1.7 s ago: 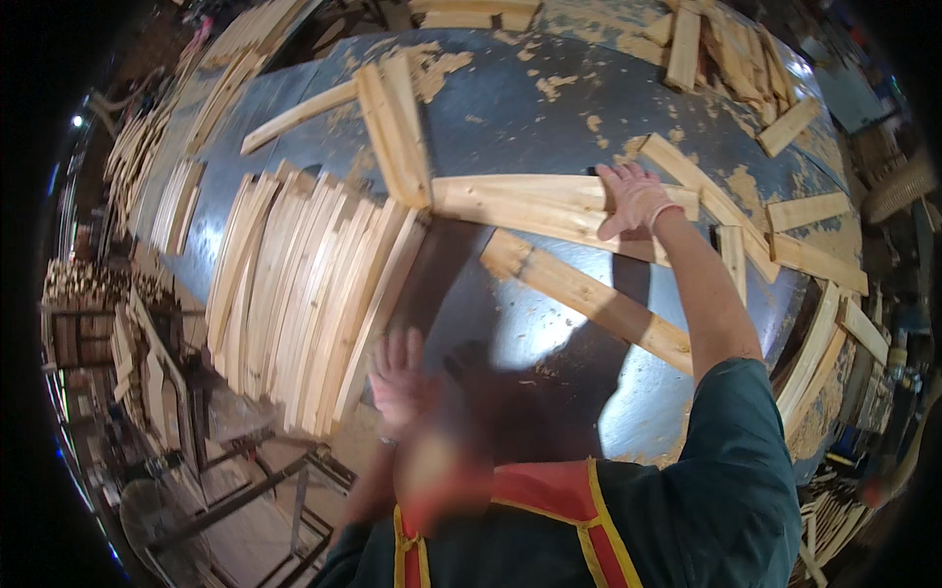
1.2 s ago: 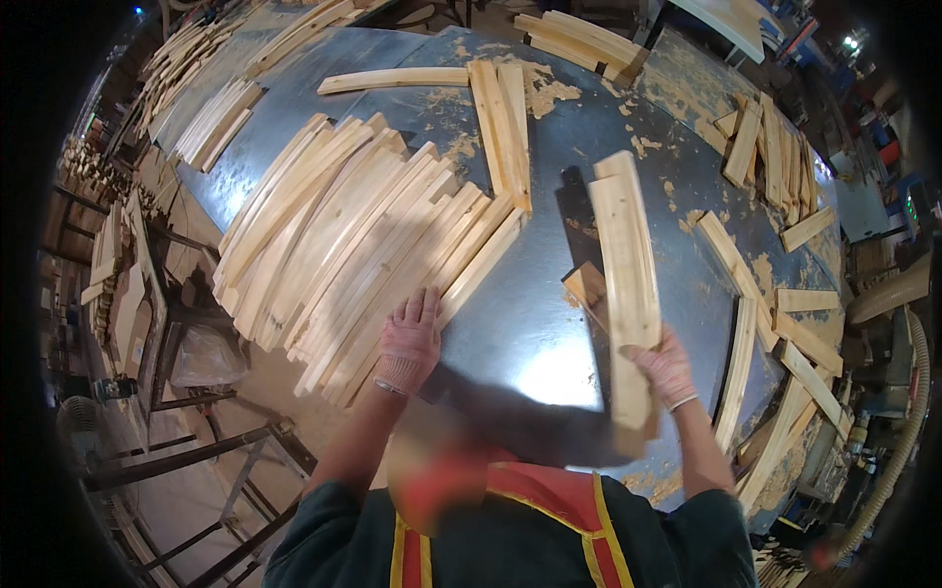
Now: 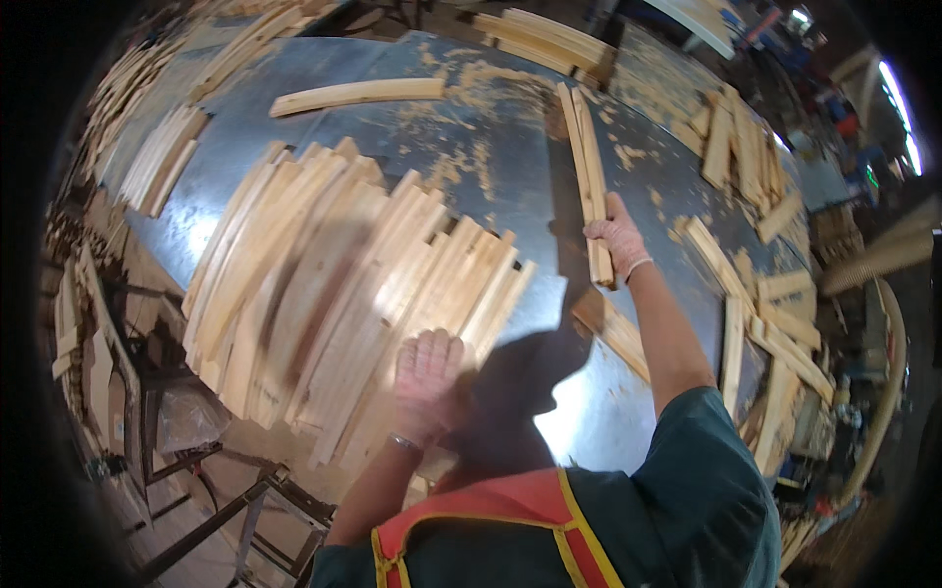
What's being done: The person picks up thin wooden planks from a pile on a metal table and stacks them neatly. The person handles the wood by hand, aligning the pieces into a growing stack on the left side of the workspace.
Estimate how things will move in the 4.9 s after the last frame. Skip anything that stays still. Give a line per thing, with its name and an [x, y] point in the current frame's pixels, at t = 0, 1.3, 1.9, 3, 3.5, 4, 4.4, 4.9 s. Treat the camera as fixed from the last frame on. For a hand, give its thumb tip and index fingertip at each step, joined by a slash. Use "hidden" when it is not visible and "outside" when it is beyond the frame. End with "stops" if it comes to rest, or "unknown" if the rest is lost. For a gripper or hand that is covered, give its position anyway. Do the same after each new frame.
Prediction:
pair of wooden planks: [586, 179] [562, 333] [526, 311] [472, 339] hidden hidden hidden hidden
knotty wooden plank: [618, 335] [672, 299] [519, 327] [504, 344] hidden hidden hidden hidden
yellowish wooden plank: hidden [796, 362] [796, 362] [627, 315] [592, 353] [442, 309] [408, 336] [408, 336]
wooden plank: hidden hidden hidden [765, 369] [765, 369] [738, 367] [708, 373] [606, 373]
thin pale wooden plank: hidden hidden hidden hidden [774, 389] [776, 354] [758, 361] [675, 393]
left hand: [465, 385]/[458, 340] [540, 404]/[535, 386] [509, 409]/[504, 382] [484, 411]/[494, 376] [535, 411]/[518, 379] [422, 391]/[413, 348] [636, 424]/[650, 376] [571, 438]/[563, 408]
right hand: [582, 233]/[595, 199] [672, 340]/[687, 318] [480, 424]/[482, 406] [674, 379]/[680, 353] [539, 440]/[550, 406] [749, 378]/[745, 385] [714, 365]/[714, 354] [627, 411]/[617, 390]

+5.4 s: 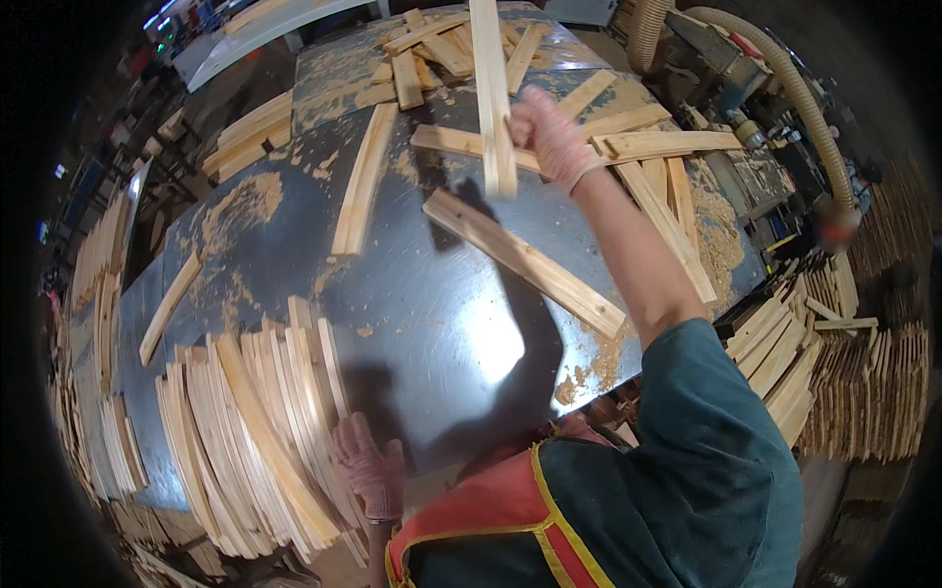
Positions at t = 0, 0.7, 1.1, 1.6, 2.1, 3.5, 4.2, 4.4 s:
pale wooden plank: [364, 176] [371, 166] [458, 208] [392, 363] [373, 387] hidden hidden hidden
knotty wooden plank: [523, 262] [523, 262] [523, 262] [523, 262] [523, 262] [495, 320] [383, 363] [369, 365]
thin pale wooden plank: [490, 88] [513, 54] hidden hidden hidden hidden hidden hidden
small bunch of wooden planks: [662, 144] [573, 164] [510, 272] [431, 353] [399, 368] [356, 396] hidden hidden
left hand: [389, 448]/[352, 418] [352, 268]/[317, 252] [436, 338]/[427, 323] [438, 472]/[409, 450] [407, 471]/[367, 448] [431, 383]/[405, 353] [409, 415]/[378, 398] [404, 436]/[369, 418]
right hand: [518, 110]/[522, 126] [584, 155]/[580, 159] [510, 286]/[517, 272] [421, 388]/[428, 353] [409, 418]/[418, 369] [494, 339]/[494, 324] [416, 426]/[412, 405] [423, 334]/[411, 317]

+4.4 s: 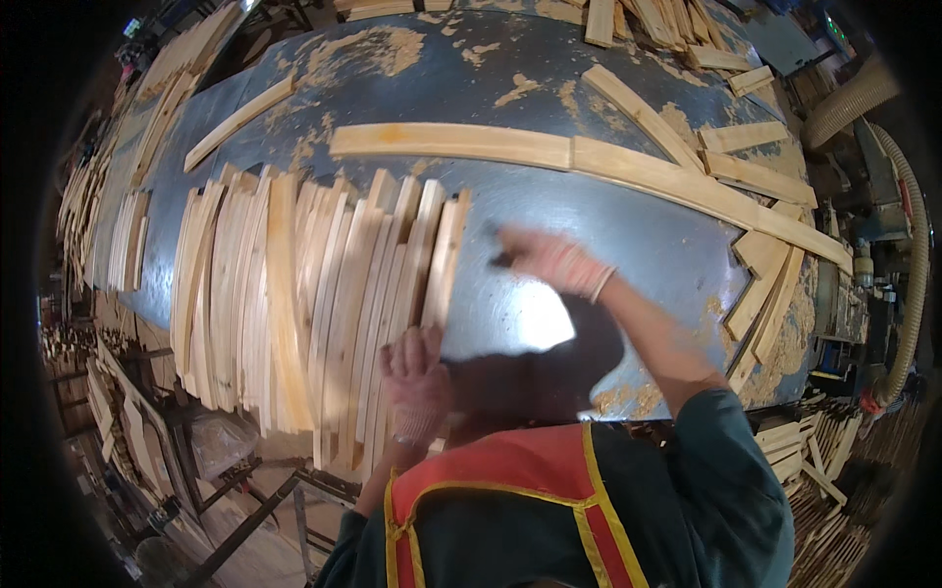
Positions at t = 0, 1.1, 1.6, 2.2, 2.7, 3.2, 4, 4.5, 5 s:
wide wooden plank: [449, 144] [449, 144] [449, 144] [449, 144] [449, 144] [449, 144] [397, 133] [491, 331] [499, 294]
wooden plank: hidden [754, 254] [728, 268] [612, 280] [470, 302] hidden hidden hidden hidden
pale curved wooden plank: hidden [819, 249] [819, 249] [697, 200] [491, 304] [484, 280] hidden hidden hidden
long wooden plank: [643, 116] [643, 116] [643, 116] [643, 116] [643, 116] [636, 112] [424, 126] [510, 334] [513, 287]
left hand: [437, 360]/[414, 326] [448, 372]/[440, 346] [547, 343]/[549, 289] [545, 373]/[533, 333] [490, 379]/[467, 339] [473, 351]/[470, 322] [475, 356]/[465, 320] [492, 353]/[466, 310] [512, 389]/[499, 354]
right hand: [520, 274]/[514, 248] [571, 303]/[568, 276] [649, 292]/[638, 264] [695, 260]/[692, 240] [483, 385]/[488, 376] [669, 168]/[680, 144] [484, 165]/[474, 129] [510, 422]/[510, 375] [522, 316]/[513, 310]

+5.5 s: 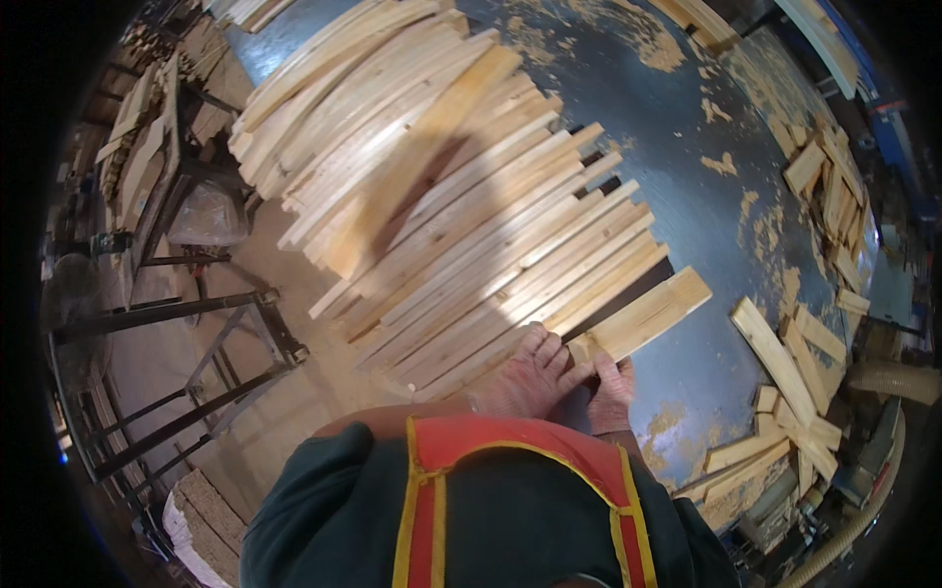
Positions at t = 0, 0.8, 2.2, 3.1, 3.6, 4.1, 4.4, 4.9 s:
long wooden plank: [642, 319] [599, 246] hidden hidden hidden hidden hidden hidden
curved yellowish plank: hidden hidden [556, 50] [413, 141] hidden hidden hidden hidden
left hand: [556, 396]/[579, 361] [513, 339]/[531, 311] [386, 134]/[386, 111] [252, 157]/[273, 167] [264, 113]/[281, 97] [281, 125]/[284, 107] [358, 143]/[356, 109] [294, 63]/[293, 40]
right hand: [601, 351]/[604, 337] [545, 275]/[561, 288] [568, 81]/[570, 97] [424, 216]/[457, 206] [380, 163]/[411, 157] [448, 71]/[487, 42] [445, 7]/[493, 9] [372, 122]/[413, 133]

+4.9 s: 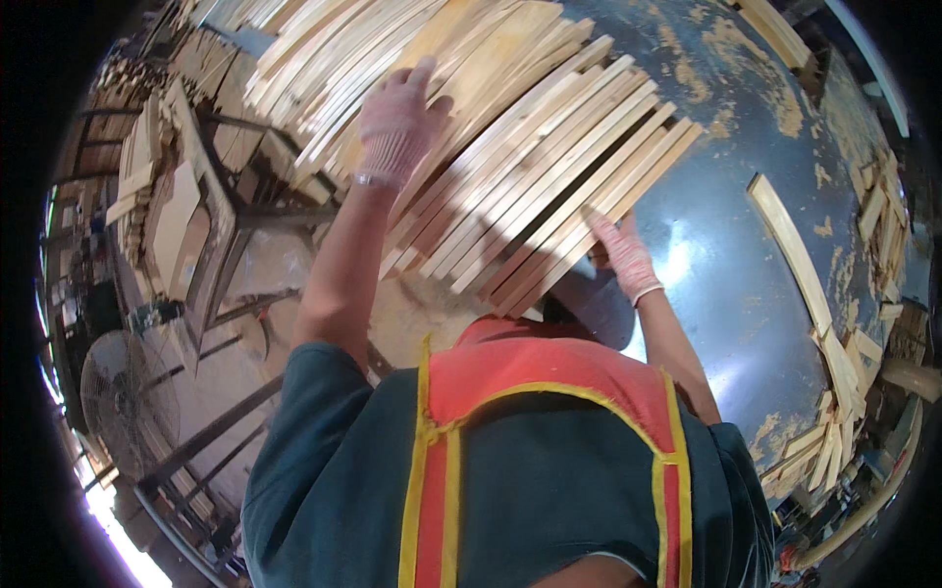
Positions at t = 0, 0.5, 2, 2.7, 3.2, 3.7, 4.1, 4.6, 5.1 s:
large bundle of wooden planks: [542, 191] [553, 174] [646, 193] [548, 157] stops
wooden plank: hidden [842, 365] [842, 365] [743, 209] [729, 191] [749, 196] [742, 189] [696, 192] [569, 176]
wooden plank: hidden hidden hidden hidden [884, 260] [884, 260] [809, 160] [776, 140] [776, 140]
knotty wooden plank: hidden hidden hidden hidden hidden [869, 353] [869, 353] [860, 316] [738, 331]
left hand: [440, 102]/[425, 64] [420, 248]/[431, 260] [587, 154]/[580, 102] [586, 291]/[599, 254] [523, 243]/[533, 220] [577, 298]/[595, 256] [662, 226]/[677, 179] [671, 240]/[662, 216] [483, 257]/[501, 220]
right hand: [589, 212]/[606, 208] [608, 206]/[627, 200] [682, 238]/[724, 198] [736, 228]/[767, 198] [731, 239]/[738, 206] [658, 237]/[655, 203] [790, 241]/[808, 235] [741, 208]/[758, 197] [737, 366]/[756, 337]

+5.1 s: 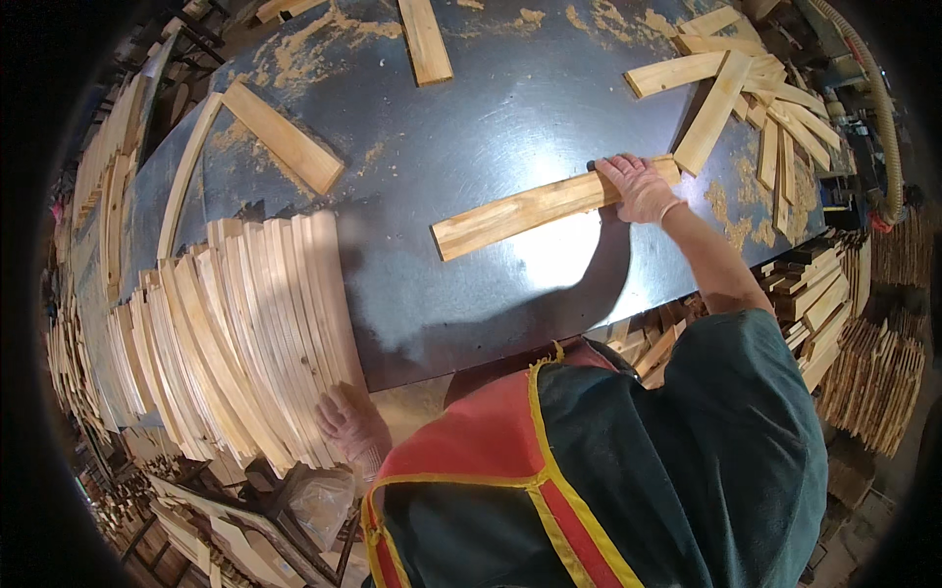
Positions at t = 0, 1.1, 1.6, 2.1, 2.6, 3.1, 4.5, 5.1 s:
curved wooden plank: [185, 173] [185, 173] [185, 173] [185, 173] [185, 173] [185, 173] [185, 173] [244, 144]
wide tan wooden plank: [283, 137] [283, 137] [268, 139] [467, 83] [499, 90] [483, 63] hidden hidden
wooden plank: [424, 37] [426, 27] [522, 101] [496, 87] [509, 107] [506, 78] hidden hidden
knotty wooden plank: [556, 206] [535, 1] [462, 59] [499, 3] [588, 2] outside hidden hidden
wide wooden plank: hidden hidden hidden [651, 34] [651, 34] [651, 34] [376, 68] [439, 57]
left hand: [363, 406]/[334, 386] [480, 78]/[447, 72] [308, 157]/[282, 172] [429, 124]/[428, 116] [510, 144]/[486, 124] [497, 134]/[489, 110] [177, 253]/[166, 242] [208, 194]/[201, 175]
right hand: [618, 206]/[600, 166] [542, 62]/[525, 73] [518, 105]/[501, 106] [489, 101]/[478, 100] [523, 130]/[497, 129] [540, 134]/[531, 110] [441, 138]/[449, 104] [493, 152]/[509, 108]

